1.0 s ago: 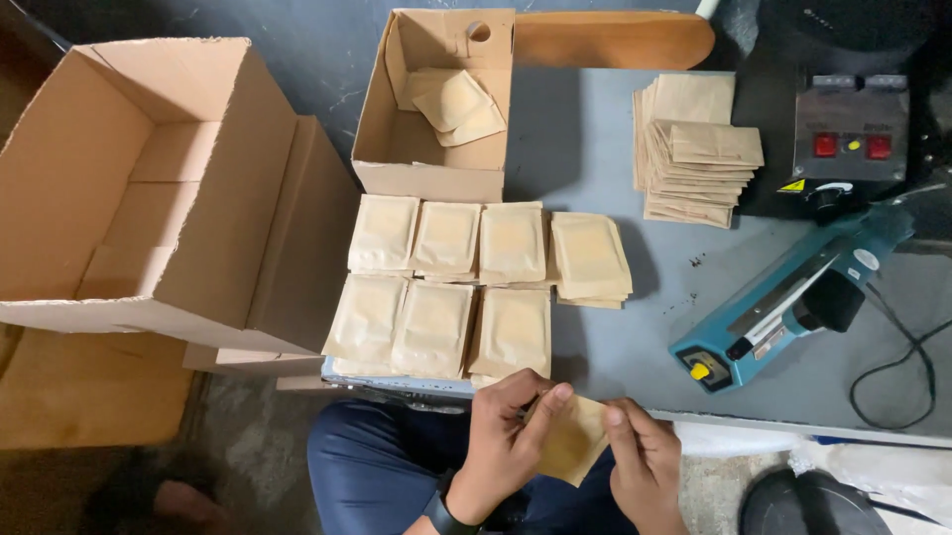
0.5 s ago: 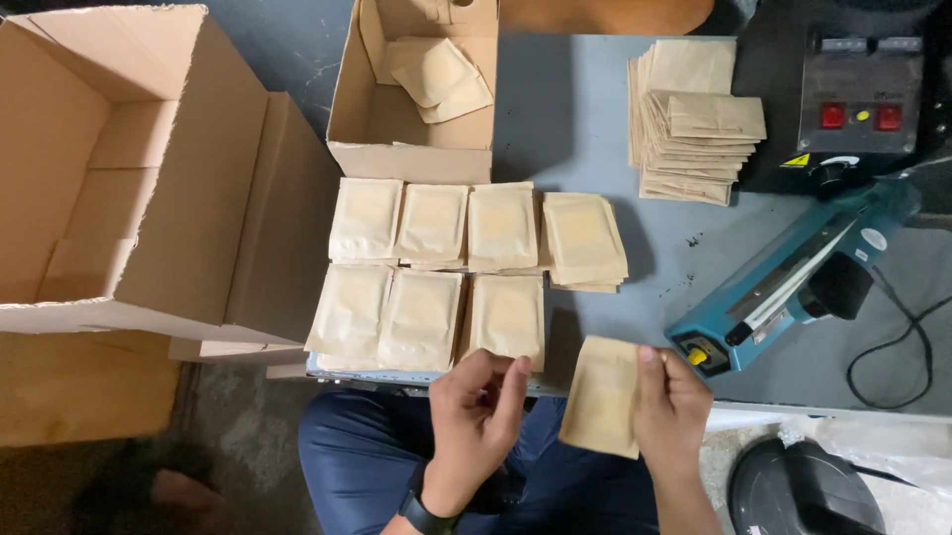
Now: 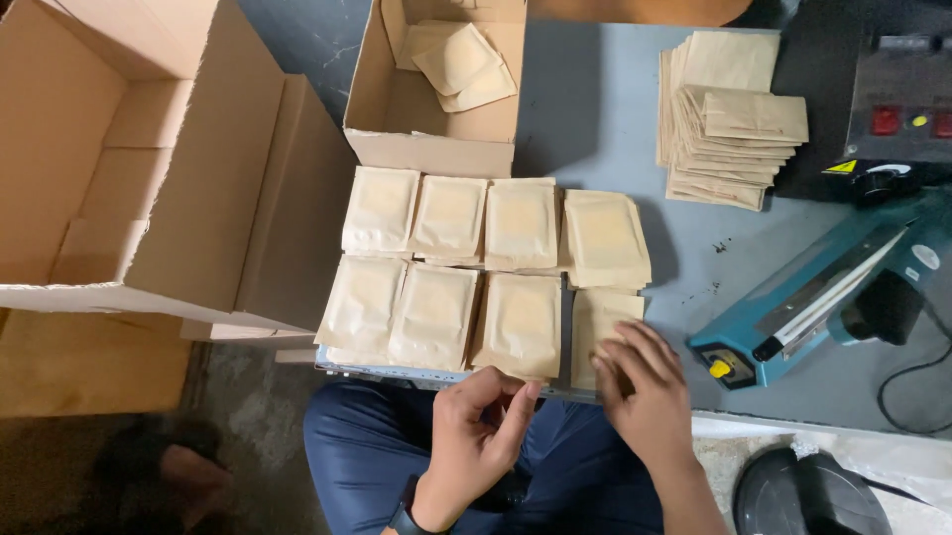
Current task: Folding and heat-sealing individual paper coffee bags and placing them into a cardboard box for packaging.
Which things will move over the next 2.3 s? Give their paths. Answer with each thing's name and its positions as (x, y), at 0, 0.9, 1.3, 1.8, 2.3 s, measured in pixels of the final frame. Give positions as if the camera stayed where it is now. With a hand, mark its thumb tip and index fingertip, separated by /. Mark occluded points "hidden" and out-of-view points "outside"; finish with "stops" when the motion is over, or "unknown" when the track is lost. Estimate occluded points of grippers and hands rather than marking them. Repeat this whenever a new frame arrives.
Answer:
kraft paper coffee bag: (455, 59) (468, 42) (476, 55) (458, 48) (462, 55)
left hand: (534, 386)/(528, 413) (461, 78)/(456, 65) (450, 75)/(444, 50) (481, 106)/(444, 86) (491, 84)/(456, 58)
right hand: (600, 359)/(599, 348) (609, 347)/(626, 318) (607, 360)/(634, 330) (604, 358)/(635, 327) (616, 346)/(638, 322)

